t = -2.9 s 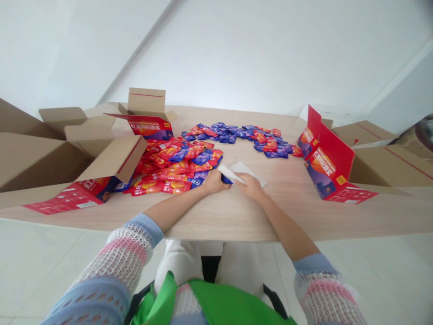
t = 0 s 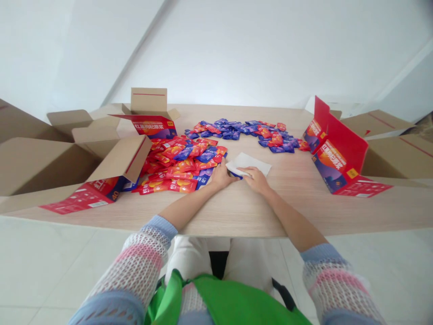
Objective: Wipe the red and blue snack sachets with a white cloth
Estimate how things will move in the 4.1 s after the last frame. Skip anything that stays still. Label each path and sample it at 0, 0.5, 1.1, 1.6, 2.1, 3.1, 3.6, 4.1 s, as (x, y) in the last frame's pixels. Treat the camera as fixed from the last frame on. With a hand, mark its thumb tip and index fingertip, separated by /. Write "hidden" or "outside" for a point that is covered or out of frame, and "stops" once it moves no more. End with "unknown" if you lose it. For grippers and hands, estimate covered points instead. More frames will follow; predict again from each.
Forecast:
white cloth: (248, 164) (255, 161) (246, 169) (261, 160) hidden (257, 165) (253, 168) (254, 169)
blue snack sachet: (234, 175) (241, 178) (248, 181) (253, 179) (252, 173) (246, 172) (242, 178) (241, 177)
left hand: (238, 179)/(228, 160) (240, 179)/(234, 167) (240, 179)/(227, 158) (237, 176)/(246, 165) (244, 190)/(249, 186) (243, 180)/(236, 179) (239, 180)/(235, 180) (235, 180)/(237, 181)
right hand: (245, 174)/(239, 167) (243, 168)/(242, 165) (242, 173)/(241, 175) (279, 151)/(267, 155) unknown

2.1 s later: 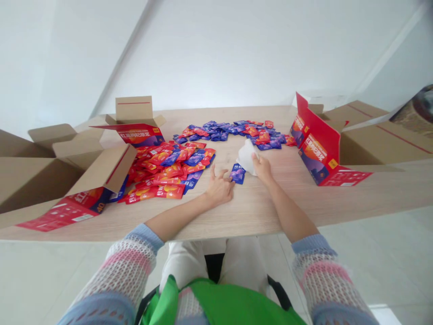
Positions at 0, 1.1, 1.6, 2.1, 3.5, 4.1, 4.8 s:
white cloth: hidden (244, 165) (240, 168) (241, 168) (237, 170) (238, 165) (247, 161)
blue snack sachet: (238, 173) (233, 172) (230, 179) (228, 178) hidden (226, 159) (230, 161)
left hand: (231, 191)/(237, 186) (230, 181)/(224, 180) (226, 181)/(223, 182) (223, 182)/(224, 182) unknown

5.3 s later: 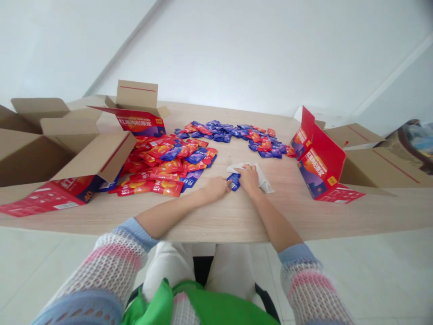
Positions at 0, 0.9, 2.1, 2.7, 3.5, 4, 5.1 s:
white cloth: (250, 175) (247, 179) (242, 179) (252, 171) (262, 175) (256, 174) (256, 173)
blue snack sachet: (234, 181) (233, 181) (237, 170) (236, 174) (236, 175) (233, 178) hidden
left hand: (227, 187)/(227, 188) (229, 189)/(228, 187) (230, 188)/(232, 187) (230, 188)/(232, 187) (228, 189)/(229, 189) (225, 181)/(225, 178) (159, 148)/(154, 141)
right hand: (243, 174)/(235, 168) (242, 186)/(235, 174) (236, 183)/(228, 176) (247, 168)/(247, 162) (249, 168)/(251, 163) (245, 171)/(245, 169) (244, 171)/(244, 168)

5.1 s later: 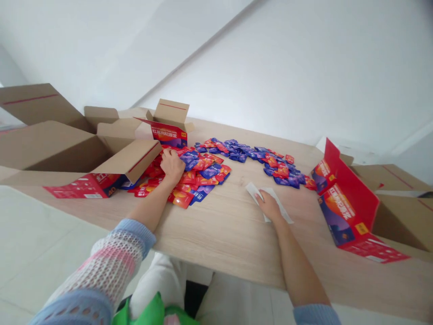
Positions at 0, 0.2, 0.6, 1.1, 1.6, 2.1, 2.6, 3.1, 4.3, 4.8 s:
white cloth: (269, 200) (267, 202) (268, 203) (266, 202) (263, 198) (267, 200) (266, 194) (247, 200) (258, 197) (242, 199)
blue snack sachet: hidden hidden hidden hidden hidden hidden (240, 200) (230, 214) hidden hidden
left hand: (179, 159)/(176, 153) (188, 162)/(188, 156) (194, 163)/(196, 162) (242, 163)/(239, 159) (241, 161)/(239, 155) (247, 174)/(250, 172) (231, 209)/(237, 208) (224, 220)/(226, 220) unknown
right hand: (256, 195)/(256, 192) (255, 196)/(256, 192) (254, 197)/(253, 191) (252, 200)/(251, 190) (249, 198)/(247, 189) (254, 197)/(253, 191) (268, 190)/(264, 190) (232, 206)/(229, 196) (244, 197)/(244, 188) (237, 205)/(234, 192)

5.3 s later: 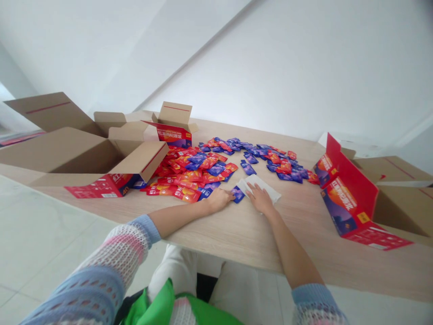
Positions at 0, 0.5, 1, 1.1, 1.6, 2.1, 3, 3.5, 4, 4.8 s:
white cloth: (259, 189) (247, 194) (261, 188) (266, 188) (247, 193) (262, 188) (255, 187) (265, 186) (254, 187) (236, 193)
right hand: (248, 192)/(247, 184) (243, 198)/(241, 189) (251, 191)/(252, 183) (255, 190)/(256, 184) (239, 201)/(237, 190) (253, 192)/(255, 185) (248, 194)/(247, 185) (261, 187)/(262, 182) (247, 192)/(246, 185) (228, 209)/(223, 195)

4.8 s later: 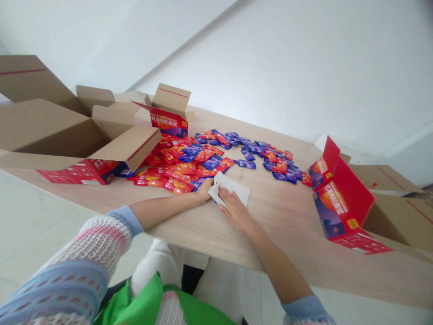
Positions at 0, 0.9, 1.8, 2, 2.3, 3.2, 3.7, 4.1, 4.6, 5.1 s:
white cloth: (230, 190) (231, 189) (234, 190) (232, 190) (240, 187) (237, 189) (238, 187) (246, 184) (235, 188) (245, 185)
left hand: (222, 189)/(224, 188) (219, 186)/(221, 182) (221, 185)/(223, 180) (223, 188)/(225, 186) (223, 189)/(226, 183) (222, 188)/(217, 177) (220, 188)/(219, 178) (220, 187)/(217, 177) (221, 188)/(221, 180) (221, 189)/(221, 179)
right hand: (220, 206)/(216, 191) (226, 201)/(223, 188) (232, 197)/(230, 187) (224, 203)/(219, 189) (231, 197)/(229, 184) (229, 200)/(226, 187) (234, 194)/(231, 185) (236, 193)/(234, 182) (228, 199)/(224, 186) (234, 195)/(233, 184)

